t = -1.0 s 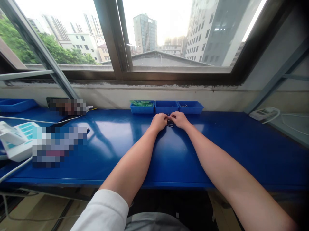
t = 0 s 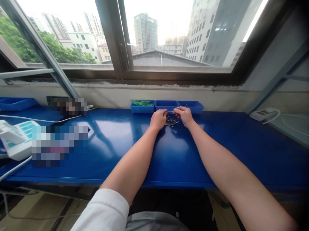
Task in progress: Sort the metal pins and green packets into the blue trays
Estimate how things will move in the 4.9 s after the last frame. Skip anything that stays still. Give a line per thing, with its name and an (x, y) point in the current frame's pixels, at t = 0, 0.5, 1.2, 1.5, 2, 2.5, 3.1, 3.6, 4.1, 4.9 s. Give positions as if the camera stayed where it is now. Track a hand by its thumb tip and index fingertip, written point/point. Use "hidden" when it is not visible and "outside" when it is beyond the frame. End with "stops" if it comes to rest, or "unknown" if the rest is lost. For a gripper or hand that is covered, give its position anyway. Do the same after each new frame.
left hand: (166, 112)/(168, 111) (163, 114)/(161, 115) (166, 112)/(164, 118) (172, 115)/(169, 118) (173, 119)/(169, 118) (173, 118)/(169, 118) (170, 115)/(169, 115) (170, 115)/(170, 115) (168, 115)/(168, 117) (164, 115)/(164, 113)
right hand: (174, 110)/(174, 111) (183, 110)/(187, 103) (167, 126)/(167, 118) (168, 122)/(167, 119) (172, 120)/(170, 119) (172, 118)/(169, 119) (171, 114)/(169, 116) (172, 110)/(172, 113) (172, 112)/(170, 111) (183, 112)/(190, 104)

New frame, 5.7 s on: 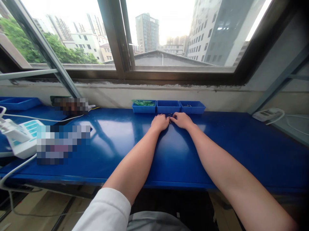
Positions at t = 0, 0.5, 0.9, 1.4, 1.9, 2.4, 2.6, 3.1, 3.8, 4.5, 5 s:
left hand: (169, 117)/(167, 119) (168, 117)/(167, 120) (167, 115)/(166, 113) (170, 115)/(170, 114) (169, 114)/(169, 117) (165, 115)/(163, 113) (165, 115)/(163, 114) (170, 117)/(168, 116) (170, 119)/(170, 118) (170, 118)/(170, 119) (170, 117)/(170, 115)
right hand: (171, 118)/(173, 119) (171, 118)/(171, 120) (173, 114)/(172, 116) (172, 111)/(172, 112) (171, 112)/(170, 112) (173, 113)/(175, 104) (173, 113)/(175, 104) (172, 115)/(172, 114) (171, 119)/(170, 118) stops

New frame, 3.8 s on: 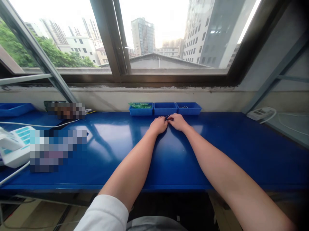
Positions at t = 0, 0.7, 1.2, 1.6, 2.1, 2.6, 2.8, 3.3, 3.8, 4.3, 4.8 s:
right hand: (168, 121)/(167, 120) (169, 121)/(167, 120) (169, 119)/(168, 121) (169, 115)/(168, 118) (169, 114)/(169, 113) (168, 116)/(171, 107) (167, 117)/(170, 109) (171, 116)/(175, 116) (169, 119)/(170, 121) (169, 114)/(168, 116) (170, 112)/(170, 114)

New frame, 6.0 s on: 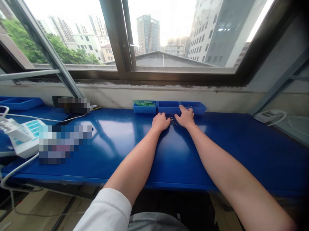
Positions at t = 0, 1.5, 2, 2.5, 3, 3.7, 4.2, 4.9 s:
metal pin: hidden hidden hidden hidden hidden hidden (174, 121) (175, 114)
left hand: (169, 118)/(166, 116) (175, 123)/(171, 117) (176, 124)/(170, 116) (171, 115)/(171, 117) (168, 113)/(169, 117) stops
right hand: (176, 114)/(179, 106) (174, 119)/(173, 119) (177, 116)/(174, 117) (175, 112)/(174, 117) (175, 113)/(174, 112) (186, 112)/(190, 103) (174, 122)/(175, 123) (178, 113)/(176, 113)

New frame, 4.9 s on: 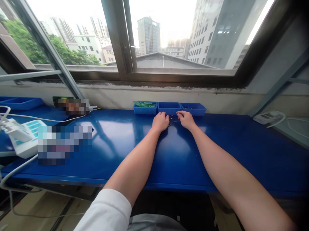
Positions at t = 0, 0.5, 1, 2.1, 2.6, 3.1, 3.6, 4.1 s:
left hand: (168, 115)/(167, 115) (172, 117)/(172, 115) (172, 116)/(174, 117) (171, 119)/(167, 116) (173, 122)/(170, 118) (172, 118)/(171, 119) (171, 117)/(170, 119) (166, 117)/(165, 113)
right hand: (178, 114)/(176, 114) (176, 112)/(176, 114) (174, 112)/(175, 114) (177, 115)/(176, 110) (175, 121)/(174, 121) (173, 117)/(172, 117) (173, 117)/(172, 116) (178, 115)/(177, 107)

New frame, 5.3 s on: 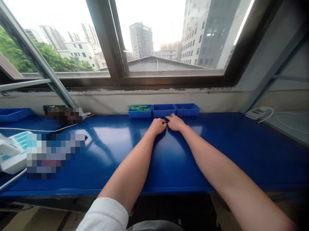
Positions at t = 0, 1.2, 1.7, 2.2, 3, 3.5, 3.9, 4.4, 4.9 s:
metal pin: hidden hidden hidden hidden (166, 123) (167, 119) (168, 118) (169, 114) (179, 106)
left hand: (164, 124)/(168, 123) (167, 124)/(167, 124) (167, 123)/(166, 120) (168, 121)/(168, 119) (159, 120)/(162, 118) (165, 120)/(167, 118) (166, 119)/(168, 120) (163, 118)/(161, 111) (160, 120)/(161, 115)
right hand: (168, 122)/(165, 117) (169, 123)/(168, 123) (169, 121)/(166, 120) (170, 115)/(167, 116) (169, 124)/(168, 123) (169, 119)/(168, 120) (169, 117)/(169, 118) (173, 113)/(172, 113) (180, 114)/(179, 107)

